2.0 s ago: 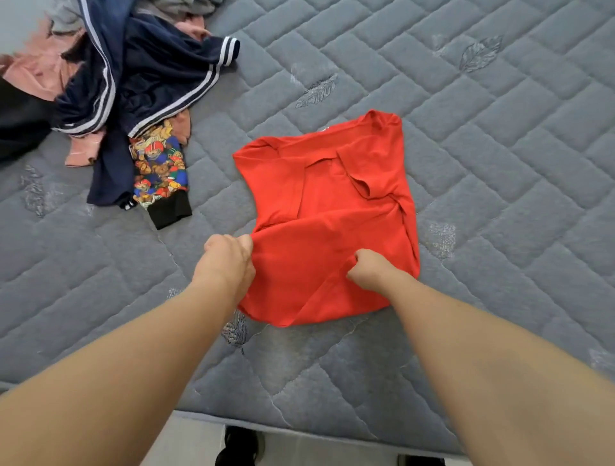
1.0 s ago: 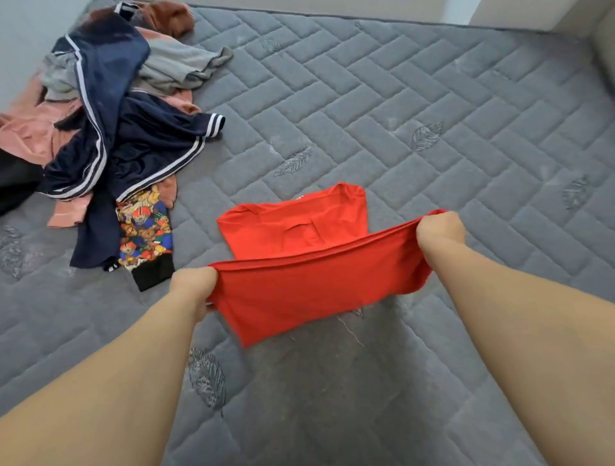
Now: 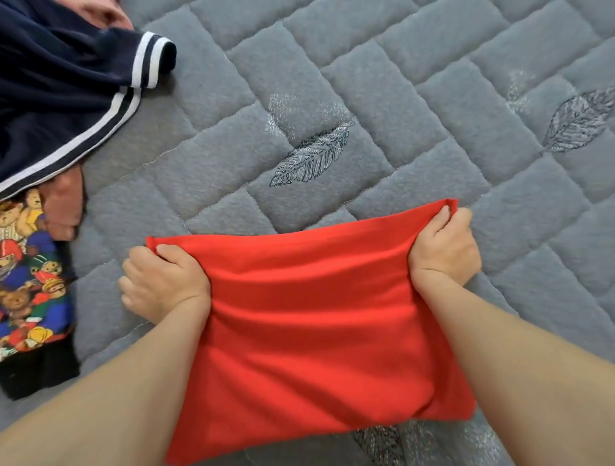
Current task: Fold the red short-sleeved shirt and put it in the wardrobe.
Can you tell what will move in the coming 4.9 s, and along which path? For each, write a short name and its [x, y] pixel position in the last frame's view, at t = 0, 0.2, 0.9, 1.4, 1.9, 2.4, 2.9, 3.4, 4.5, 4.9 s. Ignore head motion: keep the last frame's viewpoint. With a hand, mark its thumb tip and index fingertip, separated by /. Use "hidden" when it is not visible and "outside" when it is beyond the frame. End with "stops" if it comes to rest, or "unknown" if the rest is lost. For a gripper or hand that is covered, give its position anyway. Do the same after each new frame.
red short-sleeved shirt: [315, 327] [318, 328] [316, 343] [320, 381] [315, 354] [317, 358] [220, 403] hidden [322, 359] [320, 357]
left hand: [160, 252]/[152, 263] [161, 251]/[153, 261] [169, 414]/[174, 411] [177, 422]/[145, 405] [273, 316]/[250, 271] [195, 356]/[148, 345] [117, 428]/[130, 416] unknown
right hand: [452, 210]/[453, 224] [453, 210]/[455, 222] [467, 398]/[462, 420] [468, 410]/[495, 374] [336, 285]/[363, 243] [332, 273]/[343, 233] [145, 281]/[144, 301] unknown

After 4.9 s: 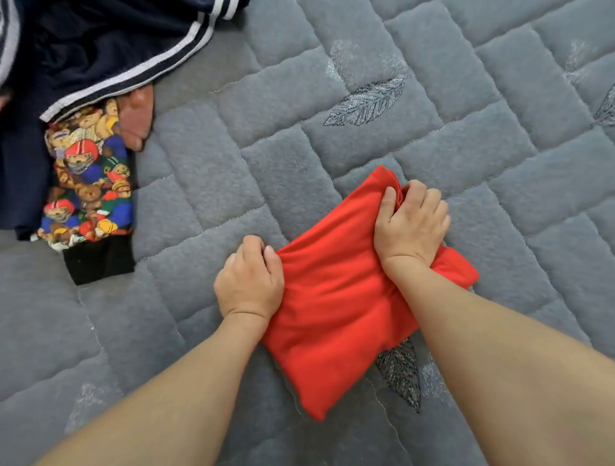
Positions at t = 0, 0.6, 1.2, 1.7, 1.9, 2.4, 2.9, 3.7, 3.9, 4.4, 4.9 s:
red short-sleeved shirt: [351, 288] [353, 280] outside hidden hidden hidden hidden hidden hidden hidden hidden
left hand: [269, 248]/[260, 254] [292, 260]/[269, 278] unknown
right hand: [394, 189]/[411, 195] [376, 191]/[404, 201] unknown

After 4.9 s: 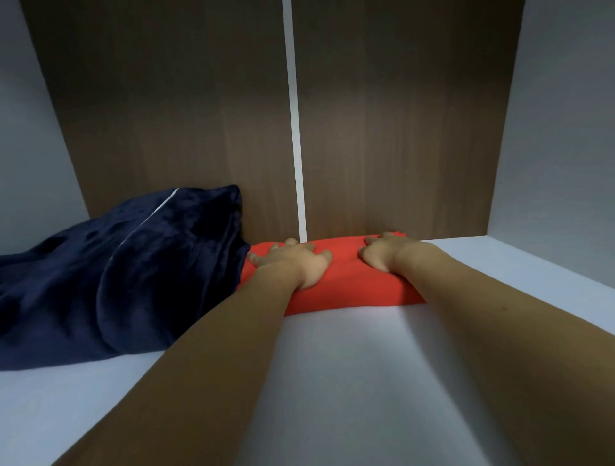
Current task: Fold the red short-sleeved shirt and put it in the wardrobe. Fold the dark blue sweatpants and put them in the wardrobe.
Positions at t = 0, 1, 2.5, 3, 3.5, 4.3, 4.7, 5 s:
red short-sleeved shirt: [344, 274] [364, 274] hidden hidden hidden hidden hidden hidden
left hand: [325, 249]/[311, 244] [328, 246]/[309, 229] unknown
right hand: [366, 247]/[370, 242] [399, 222]/[408, 207] unknown

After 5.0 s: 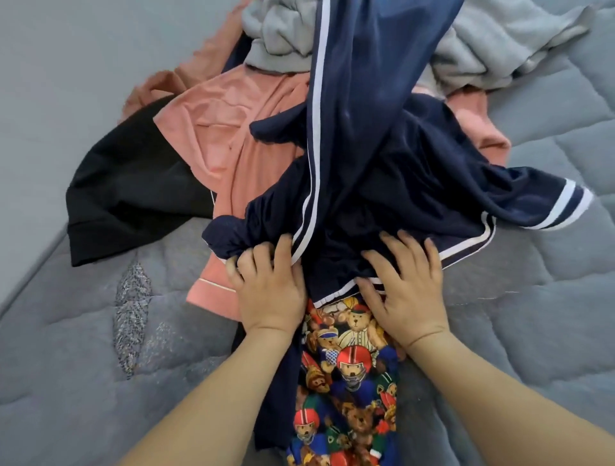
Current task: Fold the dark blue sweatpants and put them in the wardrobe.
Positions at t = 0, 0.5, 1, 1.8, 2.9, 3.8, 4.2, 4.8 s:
dark blue sweatpants with white stripes: [370, 159] [368, 206] outside outside hidden hidden hidden outside
left hand: [289, 257]/[280, 237] [283, 261]/[280, 235] [212, 380]/[219, 356] outside unknown
right hand: [362, 270]/[370, 249] [384, 272]/[357, 241] outside outside unknown

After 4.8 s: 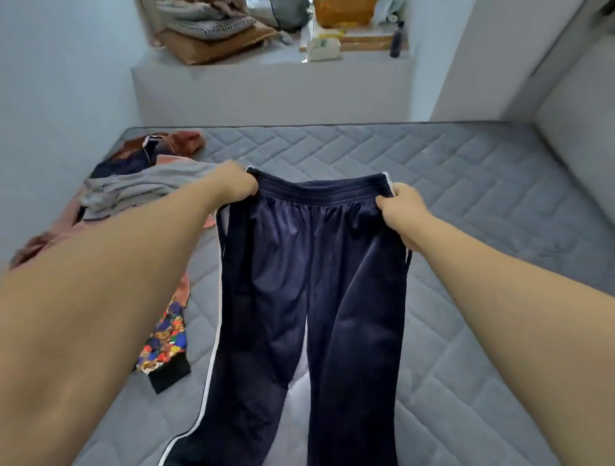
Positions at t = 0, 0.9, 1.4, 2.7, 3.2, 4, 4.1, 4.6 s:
dark blue sweatpants with white stripes: [312, 312] [314, 328] [314, 328] [286, 313] [337, 360] [333, 362] [332, 362] [330, 348]
left hand: [250, 190]/[248, 191] [300, 274]/[296, 256] [282, 351]/[273, 330] outside outside [328, 419]/[317, 408] [326, 425]/[316, 413] [312, 308]/[307, 300]
right hand: [380, 199]/[375, 200] [334, 280]/[337, 261] [349, 369]/[364, 348] [188, 407]/[187, 415] [364, 396]/[358, 397] outside outside [350, 323]/[354, 302]

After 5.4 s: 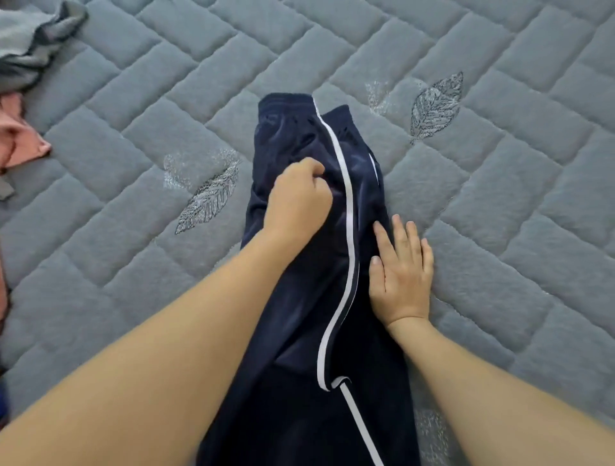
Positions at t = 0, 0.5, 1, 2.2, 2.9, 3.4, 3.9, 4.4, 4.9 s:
dark blue sweatpants with white stripes: [322, 307] [331, 293] [322, 310] [327, 368] [327, 279] [326, 301] [336, 454] [333, 451] outside
left hand: [313, 179]/[323, 172] [361, 121]/[355, 137] [297, 248]/[287, 221] [285, 299]/[242, 277] [330, 125]/[322, 133] [322, 134]/[331, 112] [284, 420]/[294, 391] [293, 403]/[293, 409] outside
right hand: [379, 256]/[381, 223] [379, 256]/[382, 222] [379, 257]/[382, 221] [360, 286]/[386, 246] [374, 250]/[395, 215] [375, 246]/[389, 218] [372, 358]/[363, 346] [383, 418]/[392, 377] outside

